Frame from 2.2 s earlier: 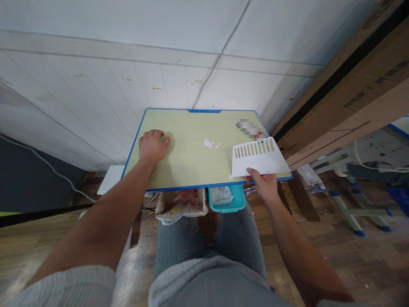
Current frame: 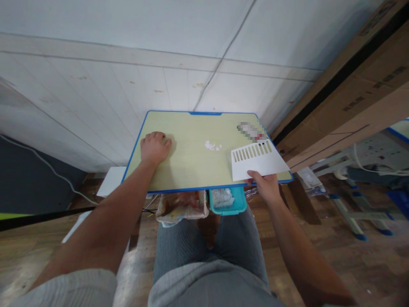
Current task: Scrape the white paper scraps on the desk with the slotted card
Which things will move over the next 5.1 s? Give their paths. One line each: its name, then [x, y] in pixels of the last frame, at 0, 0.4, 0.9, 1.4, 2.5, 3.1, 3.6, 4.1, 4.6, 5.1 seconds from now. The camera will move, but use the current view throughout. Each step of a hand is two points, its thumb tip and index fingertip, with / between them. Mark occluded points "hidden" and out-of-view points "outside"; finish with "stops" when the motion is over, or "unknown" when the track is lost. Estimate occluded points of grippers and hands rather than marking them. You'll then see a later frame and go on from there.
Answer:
white slotted card: [258, 161] [245, 138] [232, 150] [243, 158] [224, 129] [236, 147] [250, 160] [254, 141] [233, 128] [235, 139]
white paper scraps: [212, 146] [212, 146] [208, 146] [209, 147] [207, 146] [212, 161] [210, 147] stops
right hand: [246, 172]/[250, 176] [233, 146]/[235, 148] [222, 160]/[225, 165] [234, 169]/[237, 170] [217, 141]/[217, 144] [227, 159]/[230, 165] [240, 170]/[244, 173] [242, 150]/[243, 152] [223, 136]/[225, 139] [226, 150]/[228, 154]

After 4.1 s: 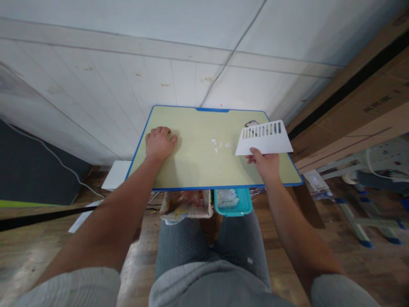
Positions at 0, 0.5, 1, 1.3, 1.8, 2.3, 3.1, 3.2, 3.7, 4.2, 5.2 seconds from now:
white slotted card: [264, 140] [242, 126] [243, 137] [240, 133] [236, 131] [259, 158] [255, 182] [255, 189] [241, 145] [250, 136] [238, 133]
white paper scraps: [219, 145] [219, 145] [219, 145] [215, 143] [214, 144] [217, 142] [217, 142] [217, 142] [217, 142] [217, 142] [210, 148]
right hand: [250, 149]/[251, 151] [231, 134]/[232, 137] [233, 149]/[235, 152] [230, 144]/[231, 148] [227, 142]/[227, 148] [248, 168]/[251, 176] [253, 182]/[248, 185] [254, 186]/[249, 190] [243, 150]/[241, 152] [243, 145]/[245, 148] [228, 142]/[229, 145]

